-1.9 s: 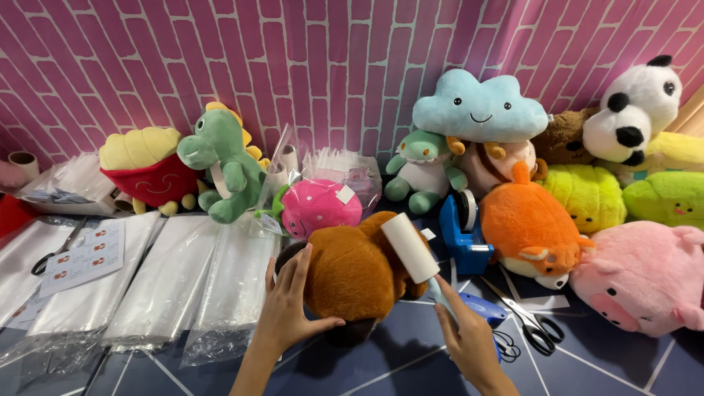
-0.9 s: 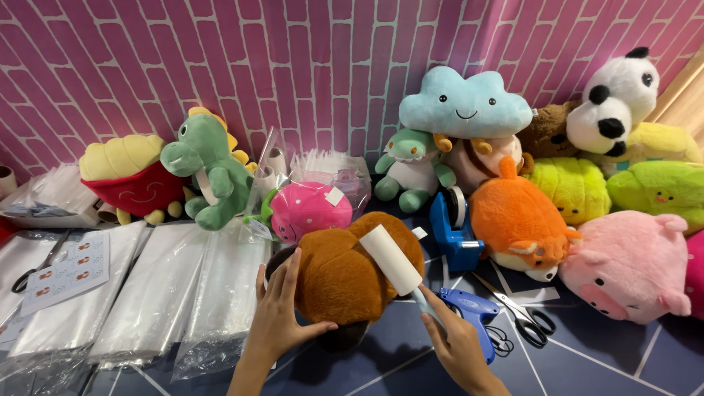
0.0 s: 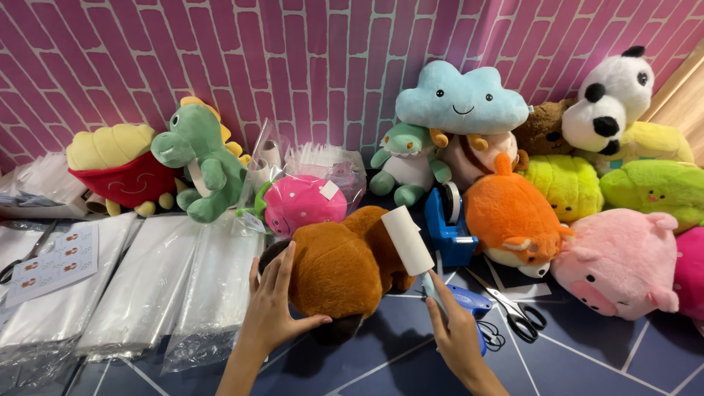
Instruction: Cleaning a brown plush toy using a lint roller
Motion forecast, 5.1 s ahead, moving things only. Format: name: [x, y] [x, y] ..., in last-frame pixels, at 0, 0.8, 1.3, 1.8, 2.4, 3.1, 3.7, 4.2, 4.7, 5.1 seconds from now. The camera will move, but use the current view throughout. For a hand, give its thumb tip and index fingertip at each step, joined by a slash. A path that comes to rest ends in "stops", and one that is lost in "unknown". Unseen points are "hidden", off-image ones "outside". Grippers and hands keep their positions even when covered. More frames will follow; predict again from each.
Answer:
white lint roller with light blue handle: [414, 252] [406, 256] [411, 253] [416, 250] [394, 266] [412, 253] [391, 265] [404, 257] [405, 255] [419, 251]
right hand: [429, 303]/[431, 271] [427, 306]/[427, 276] [429, 304]/[430, 271] [431, 302]/[434, 269] [422, 309]/[420, 278] [430, 303]/[432, 272] [419, 312]/[417, 280] [425, 307]/[426, 274] [426, 307]/[427, 274] [436, 302]/[439, 269]

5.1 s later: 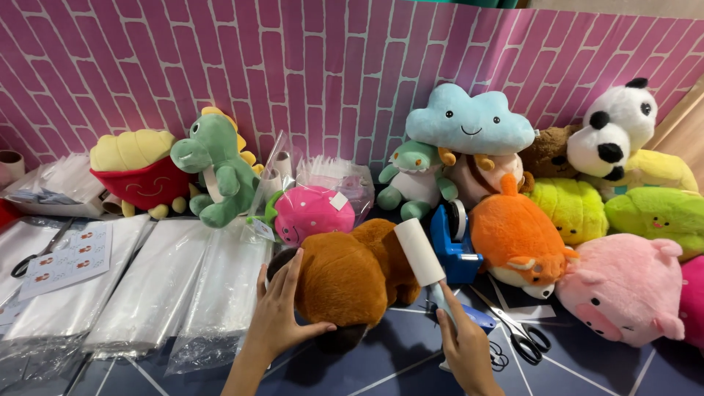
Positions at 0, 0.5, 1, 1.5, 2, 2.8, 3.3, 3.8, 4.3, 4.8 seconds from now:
white lint roller with light blue handle: [425, 264] [421, 265] [401, 276] [420, 269] [425, 274] [430, 272] [427, 268] [420, 275] stops
right hand: [439, 316]/[444, 283] [435, 315]/[437, 284] [423, 324]/[424, 292] [438, 322]/[441, 289] [443, 326]/[446, 294] [445, 327]/[448, 296] [444, 321]/[447, 289] [439, 327]/[441, 296] stops

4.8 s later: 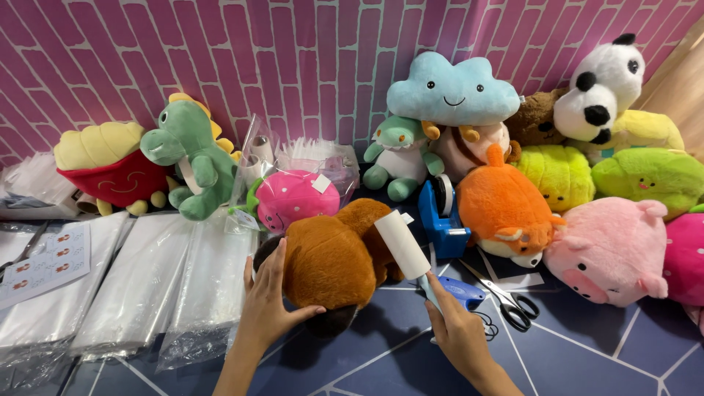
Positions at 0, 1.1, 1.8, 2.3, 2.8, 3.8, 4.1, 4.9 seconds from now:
brown plush toy: [332, 261] [332, 261] [332, 262] [335, 261] [336, 260] [336, 257] [341, 259] [347, 258]
white lint roller with light blue handle: [408, 256] [406, 255] [412, 253] [422, 246] [421, 246] [411, 252] [428, 244] [442, 237]
left hand: [325, 310]/[282, 243] [327, 312]/[284, 244] [329, 315]/[285, 245] [329, 314]/[287, 244] [330, 315]/[290, 245] stops
right hand: [428, 306]/[431, 275] [424, 306]/[426, 276] [432, 302]/[435, 272] [436, 299]/[441, 269] [435, 298]/[440, 268] [430, 304]/[433, 274] [440, 299]/[444, 269] [454, 292]/[461, 260]

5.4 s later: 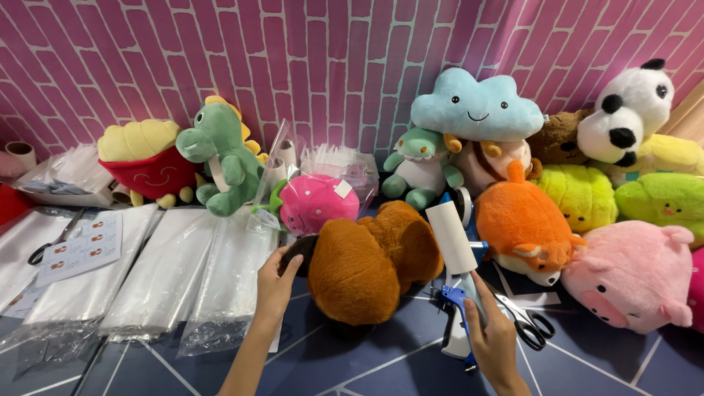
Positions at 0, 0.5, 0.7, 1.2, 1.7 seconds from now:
brown plush toy: [365, 265] [335, 252] stops
white lint roller with light blue handle: [455, 250] [430, 259] [420, 261] [421, 257] [407, 257]
left hand: [300, 257]/[299, 247] [263, 252]/[259, 245] [270, 255]/[266, 248] [268, 255]/[267, 248] [274, 258]/[271, 249]
right hand: [467, 304]/[474, 273] [448, 311]/[451, 280] [437, 313]/[442, 282] [437, 311]/[441, 280] [421, 309]/[425, 279]

